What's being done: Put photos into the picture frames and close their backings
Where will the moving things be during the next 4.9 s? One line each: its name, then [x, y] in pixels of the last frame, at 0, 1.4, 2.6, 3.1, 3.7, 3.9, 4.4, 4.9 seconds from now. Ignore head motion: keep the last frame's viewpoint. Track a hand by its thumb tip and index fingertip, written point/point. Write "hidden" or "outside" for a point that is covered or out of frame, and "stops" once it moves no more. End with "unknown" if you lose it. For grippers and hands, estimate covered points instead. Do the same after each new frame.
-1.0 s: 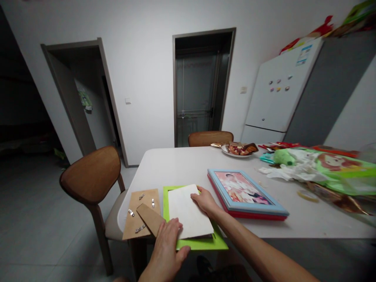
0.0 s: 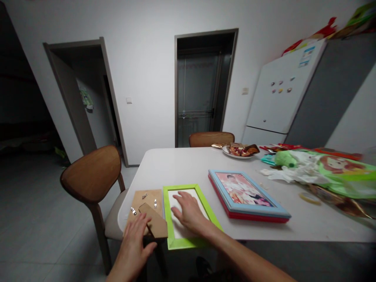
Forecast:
green picture frame: [189, 215] [182, 210] [187, 212] [187, 215] [187, 216] [188, 216] [186, 214] [185, 213]
brown backing board with stand: [146, 213] [183, 209] [186, 211] [186, 214] [186, 215] [187, 216] [185, 214] [185, 209]
left hand: [150, 242]/[151, 220] [181, 243]/[181, 230] [180, 246]/[180, 226] [181, 251]/[180, 227] [181, 254]/[180, 227] [181, 253]/[180, 227] [182, 251]/[180, 227] [178, 247]/[178, 222]
right hand: [173, 210]/[173, 199] [196, 224]/[189, 213] [190, 202]/[187, 199] [177, 192]/[180, 194] [179, 192]/[180, 190] [179, 190]/[182, 192] [176, 189]/[181, 191] [172, 209]/[172, 214]

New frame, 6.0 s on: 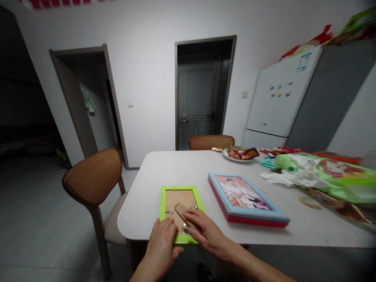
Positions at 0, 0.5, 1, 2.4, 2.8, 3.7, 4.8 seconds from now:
green picture frame: [183, 213] [203, 196] [250, 181] [182, 173] [183, 167] [183, 167] [203, 197]
brown backing board with stand: [182, 210] [196, 192] hidden hidden hidden hidden [198, 198]
photo of a woman in a pale dress: hidden hidden [248, 179] [182, 172] [183, 168] [183, 168] hidden
light blue picture frame with photo: [243, 195] [243, 195] [243, 195] [183, 189] [182, 174] stops
red picture frame: [251, 222] [251, 222] [251, 222] [184, 192] stops
left hand: [176, 247]/[180, 231] [197, 219]/[196, 216] [230, 193]/[216, 177] [169, 186]/[167, 183] [191, 172]/[175, 151] [164, 165]/[179, 186] [200, 231]/[197, 210]
right hand: [190, 230]/[182, 218] [200, 207]/[188, 204] unknown

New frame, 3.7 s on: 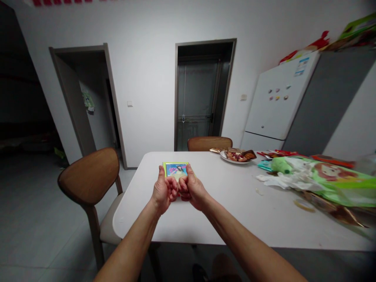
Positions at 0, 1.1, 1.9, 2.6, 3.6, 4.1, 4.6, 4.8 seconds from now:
green picture frame: [176, 171] [196, 198] [188, 228] [189, 227] [184, 224] stops
brown backing board with stand: hidden [193, 199] [187, 226] [187, 226] [183, 224] [182, 218] [182, 222] [181, 222]
left hand: [160, 165]/[174, 187] [194, 232]/[192, 211] [200, 272]/[207, 249] [189, 280]/[183, 237] [184, 272]/[179, 239] [184, 267]/[178, 248] [180, 264]/[178, 249] [178, 263]/[177, 251]
right hand: [187, 164]/[187, 188] [204, 187]/[198, 180] [204, 219]/[197, 205] [201, 217]/[197, 216] [178, 201]/[176, 199] [168, 222]/[168, 219] [170, 214]/[170, 214] [182, 227]/[174, 224]

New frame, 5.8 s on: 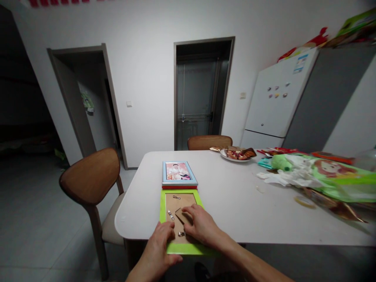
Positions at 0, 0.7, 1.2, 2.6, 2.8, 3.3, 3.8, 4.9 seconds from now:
green picture frame: [184, 220] [185, 219] [189, 219] [194, 220] [193, 220] [193, 224] stops
brown backing board with stand: [182, 218] [147, 215] [147, 219] [137, 216] [137, 216] [137, 216] [137, 216] [142, 216]
photo of a woman in a pale dress: hidden [187, 218] [190, 218] [162, 218] [162, 219] [162, 198] [193, 207] [188, 220]
left hand: [177, 255]/[178, 233] [135, 213]/[132, 208] [136, 219]/[135, 207] [144, 230]/[144, 218] [147, 235]/[149, 219] [154, 217]/[160, 204] [170, 219]/[166, 206] [138, 249]/[144, 220]
right hand: [188, 224]/[182, 213] [199, 211]/[198, 201] [207, 210]/[205, 197] [209, 208]/[207, 201] [207, 207]/[205, 198] [183, 212]/[178, 207] [205, 200]/[199, 193] [191, 207]/[188, 200]

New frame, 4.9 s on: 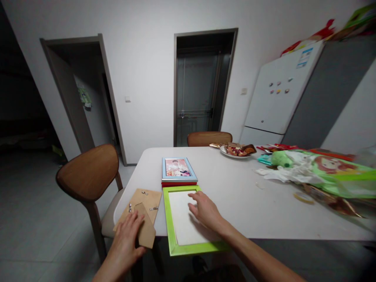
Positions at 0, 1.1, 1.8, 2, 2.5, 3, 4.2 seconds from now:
brown backing board with stand: [141, 213] [189, 215] [185, 216] stops
photo of a woman in a pale dress: [188, 217] [171, 203] hidden hidden hidden hidden hidden
left hand: [138, 246]/[143, 217] [184, 242]/[187, 229] [184, 262]/[183, 242] [183, 258]/[183, 239] [182, 257]/[181, 229] [182, 260]/[180, 229] [180, 257]/[180, 226]
right hand: [191, 204]/[188, 197] [210, 235]/[198, 216] [197, 212]/[193, 207] [197, 210]/[194, 210] [199, 209]/[197, 213] [177, 194]/[177, 196] [172, 212]/[170, 215]

